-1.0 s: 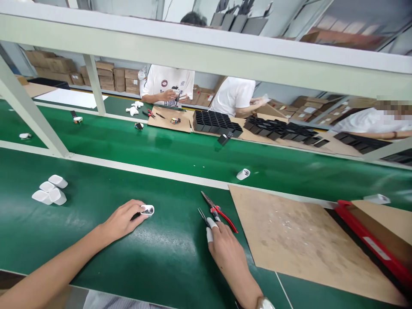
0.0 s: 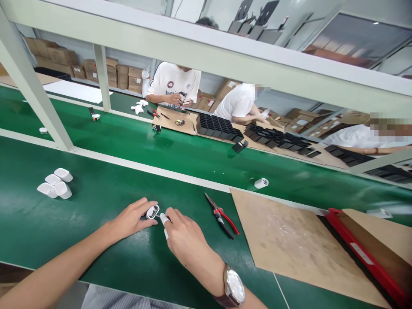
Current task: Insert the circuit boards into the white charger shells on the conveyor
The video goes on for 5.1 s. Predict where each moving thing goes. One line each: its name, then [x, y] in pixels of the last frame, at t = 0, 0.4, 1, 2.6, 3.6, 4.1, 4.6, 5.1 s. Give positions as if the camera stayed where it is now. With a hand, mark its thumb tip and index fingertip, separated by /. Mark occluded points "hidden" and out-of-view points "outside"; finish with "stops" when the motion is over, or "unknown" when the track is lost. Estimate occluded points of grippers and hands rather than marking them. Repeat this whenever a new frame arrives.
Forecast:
white charger shell: [152, 212] [153, 212] [158, 212] [178, 160] stops
white charger shell: [63, 190] [63, 190] [63, 190] [63, 190] [63, 190] [63, 190] [113, 194] [144, 201]
metal tweezers: [160, 216] [163, 214] [192, 208] [200, 216] stops
circuit board with white cap: [44, 130] [44, 130] [44, 130] [44, 130] hidden hidden [163, 217] [167, 214]
left hand: [154, 221]/[158, 205] [155, 221]/[159, 204] [152, 219]/[157, 213] [144, 154]/[142, 146] unknown
right hand: [174, 226]/[167, 229] [177, 224]/[170, 226] [204, 217]/[196, 215] [165, 218]/[158, 213] [160, 212]/[165, 198] [156, 208]/[150, 201] [156, 218]/[157, 197] [165, 220]/[156, 209]

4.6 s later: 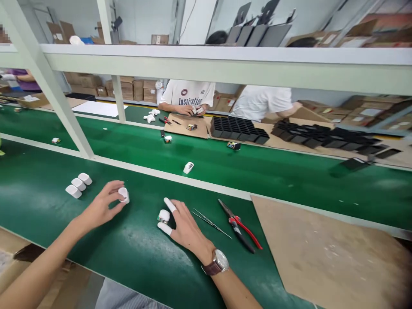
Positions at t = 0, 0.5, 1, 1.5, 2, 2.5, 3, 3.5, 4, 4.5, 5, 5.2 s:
white charger shell: [124, 196] [152, 203] [153, 213] [153, 213] [154, 208] [156, 212] [157, 217] [157, 214] stops
metal tweezers: [211, 223] [211, 223] [211, 223] [211, 223] [211, 223] [211, 223] [211, 223] [211, 223] [200, 220] [171, 214] [167, 214] [167, 214]
left hand: [122, 201]/[123, 202] [153, 214]/[156, 191] [154, 223]/[160, 207] [161, 223]/[162, 207] [159, 216]/[161, 192] [161, 220]/[162, 197] [160, 225]/[162, 203] [159, 223]/[164, 198] [157, 218]/[159, 219] [157, 220]/[159, 202] stops
right hand: [163, 221]/[164, 200] [171, 223]/[161, 211] [171, 216]/[171, 199] [167, 217]/[173, 199] [167, 220]/[167, 202] [166, 221]/[164, 203] [157, 225]/[158, 217] [158, 223]/[156, 210] [205, 225]/[198, 222] [182, 222]/[175, 224] [172, 216]/[168, 221] [170, 216]/[167, 221]

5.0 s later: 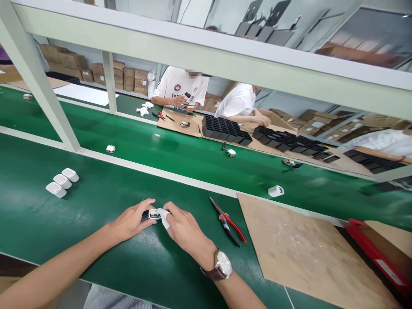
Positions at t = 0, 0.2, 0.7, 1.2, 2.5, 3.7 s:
white charger shell: [154, 214] [155, 214] [155, 214] [166, 215] [165, 201] [229, 172]
metal tweezers: [163, 214] [163, 214] [163, 214] hidden [205, 216] [205, 216]
circuit board with white cap: [111, 149] [111, 149] [111, 149] [111, 149] [111, 149] [213, 221]
left hand: [153, 220]/[155, 200] [153, 220]/[155, 200] [153, 220]/[156, 201] [153, 220]/[159, 213] [150, 196]/[148, 199] [169, 212]/[178, 197]
right hand: [169, 216]/[165, 222] [167, 216]/[164, 221] [168, 216]/[166, 220] [167, 218]/[167, 220] [168, 216]/[163, 212] [195, 202]/[194, 200]

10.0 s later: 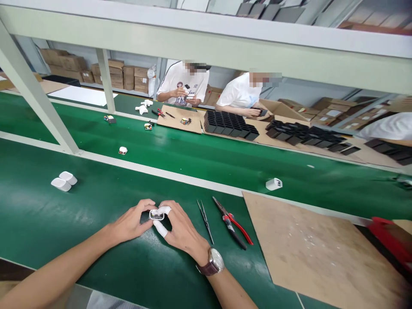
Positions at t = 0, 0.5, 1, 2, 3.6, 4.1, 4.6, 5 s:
white charger shell: [156, 215] [158, 216] [165, 216] [176, 164] stops
white charger shell: [61, 184] [61, 184] [61, 184] [61, 184] [147, 199] [150, 201] [150, 201] [146, 198]
circuit board with white cap: [123, 150] [123, 150] [123, 150] [178, 201] [173, 210] [161, 219] [148, 229] [168, 209]
left hand: [152, 219]/[154, 204] [154, 222]/[158, 213] [155, 214]/[157, 213] [165, 199]/[175, 177] [147, 206]/[150, 189] unknown
right hand: [159, 220]/[158, 215] [173, 211]/[168, 203] [174, 220]/[162, 213] [174, 211]/[180, 193] [165, 216]/[162, 205] unknown

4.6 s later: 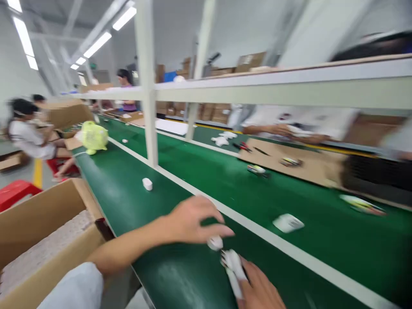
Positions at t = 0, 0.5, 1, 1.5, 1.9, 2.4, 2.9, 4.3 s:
white charger shell: [215, 243] [212, 235] [216, 233] [211, 233] [220, 244] [224, 251] [231, 259] [242, 246]
circuit board with white cap: [229, 260] [240, 254] [235, 253] [230, 252] [244, 257] [245, 258] [237, 259] hidden
left hand: [232, 236]/[221, 227] [218, 257]/[223, 222] [222, 257]/[223, 220] [215, 251]/[218, 219] [217, 252]/[228, 229] [219, 258]/[237, 240] [220, 269]/[229, 242] [221, 238]/[217, 239]
right hand: [239, 279]/[223, 253] [246, 275]/[243, 248] [188, 219]/[190, 209] [241, 274]/[241, 252] [249, 280]/[249, 256] [247, 279]/[248, 253] [234, 280]/[228, 263] [249, 282]/[237, 260]

